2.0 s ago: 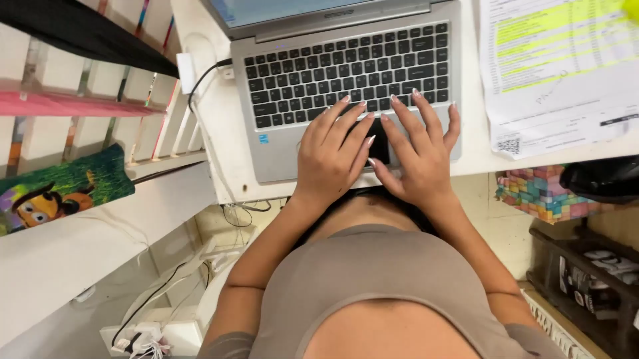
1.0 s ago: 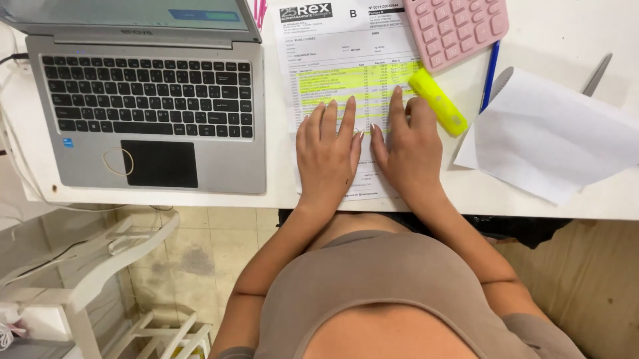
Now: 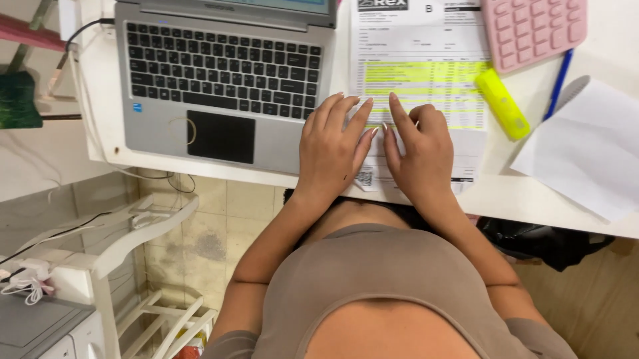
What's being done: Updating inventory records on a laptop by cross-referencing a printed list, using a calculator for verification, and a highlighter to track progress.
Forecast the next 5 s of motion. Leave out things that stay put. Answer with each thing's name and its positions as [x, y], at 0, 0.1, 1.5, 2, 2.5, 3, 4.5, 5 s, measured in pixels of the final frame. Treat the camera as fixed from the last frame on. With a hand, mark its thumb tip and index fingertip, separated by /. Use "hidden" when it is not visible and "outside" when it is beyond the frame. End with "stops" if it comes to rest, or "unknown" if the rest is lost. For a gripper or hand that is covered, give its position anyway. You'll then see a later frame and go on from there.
left hand: [372, 128]/[370, 101] [326, 130]/[325, 104] [173, 82]/[154, 38] [179, 76]/[166, 32] [197, 92]/[178, 45] [187, 107]/[171, 70] [181, 126]/[185, 106] [182, 127]/[186, 109]
right hand: [390, 126]/[391, 98] [339, 136]/[335, 108] [188, 86]/[193, 56] [193, 83]/[192, 49] [223, 85]/[241, 58] [204, 87]/[234, 56] [191, 151]/[203, 136] [204, 147]/[216, 137]

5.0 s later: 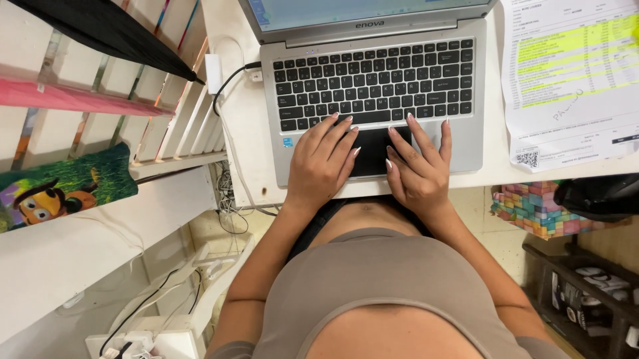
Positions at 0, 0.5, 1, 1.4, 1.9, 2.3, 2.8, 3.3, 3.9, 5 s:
right hand: [387, 162]/[384, 152] [364, 178]/[368, 138] [366, 179]/[370, 146] [374, 179]/[376, 151] [374, 177]/[373, 148] [371, 180]/[367, 151] [380, 171]/[374, 143] [364, 178]/[367, 139] [359, 177]/[362, 136] [362, 181]/[367, 139]

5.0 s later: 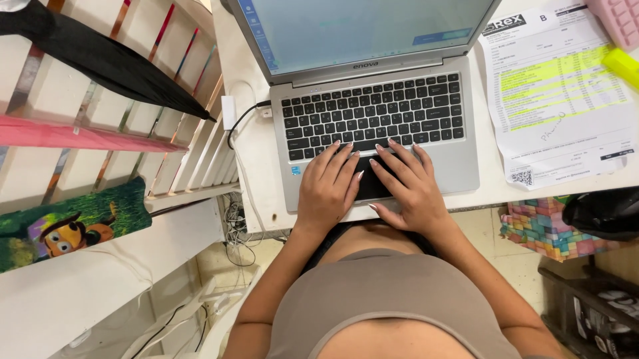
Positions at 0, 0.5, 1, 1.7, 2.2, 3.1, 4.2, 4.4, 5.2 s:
right hand: [366, 203]/[368, 164] [371, 204]/[368, 177] [363, 206]/[364, 165] [362, 206]/[361, 168] [360, 206]/[364, 171] [368, 203]/[370, 181] [361, 206]/[361, 178] [359, 206]/[359, 172] [363, 200]/[363, 171]

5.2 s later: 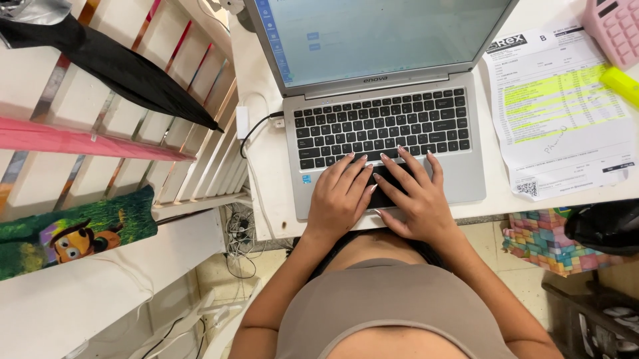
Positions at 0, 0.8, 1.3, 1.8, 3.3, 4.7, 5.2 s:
left hand: [374, 186]/[372, 166] [374, 186]/[372, 166] [375, 185]/[372, 167] [374, 185]/[372, 166] [374, 185]/[372, 166] [390, 181]/[391, 162] [505, 154]/[515, 134]
right hand: [374, 208]/[374, 179] [373, 213]/[371, 178] [373, 213]/[376, 177] [376, 211]/[379, 182] [378, 209]/[381, 176] [387, 199]/[390, 170] [500, 163]/[507, 142]

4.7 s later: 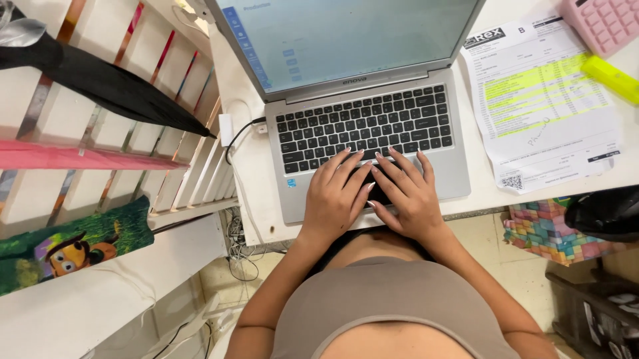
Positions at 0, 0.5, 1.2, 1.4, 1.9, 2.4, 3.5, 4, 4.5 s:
left hand: [370, 182]/[371, 163] [483, 150]/[492, 129] [514, 128]/[497, 101] [511, 126]/[502, 103] [524, 108]/[506, 100] [518, 106]/[508, 100] [523, 99]/[518, 95] [521, 99]/[520, 92] [523, 97]/[523, 90]
right hand: [369, 200]/[371, 171] [479, 159]/[485, 137] [524, 121]/[516, 96] [526, 112]/[514, 95] [525, 105]/[516, 94] [524, 108]/[512, 99] [527, 107]/[515, 97] [531, 104]/[517, 97] [536, 99]/[520, 94]

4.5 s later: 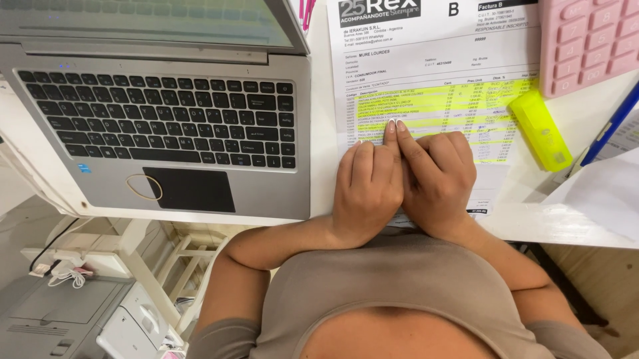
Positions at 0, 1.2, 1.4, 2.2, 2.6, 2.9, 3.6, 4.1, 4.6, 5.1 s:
left hand: [385, 143]/[394, 127] [417, 146]/[414, 125] [420, 147]/[416, 125] [441, 163]/[414, 124] [439, 159]/[413, 124] [439, 161]/[413, 123] [381, 177]/[366, 142] [359, 193]/[354, 171] [361, 194]/[353, 172] [361, 197]/[359, 182]
right hand: [412, 140]/[395, 125] [471, 146]/[458, 121] [473, 146]/[461, 118] [465, 149]/[458, 119] [466, 149]/[457, 121] [466, 148]/[458, 120] [439, 154]/[460, 121] [398, 168]/[455, 132] [390, 187]/[374, 172] [392, 189]/[374, 177]

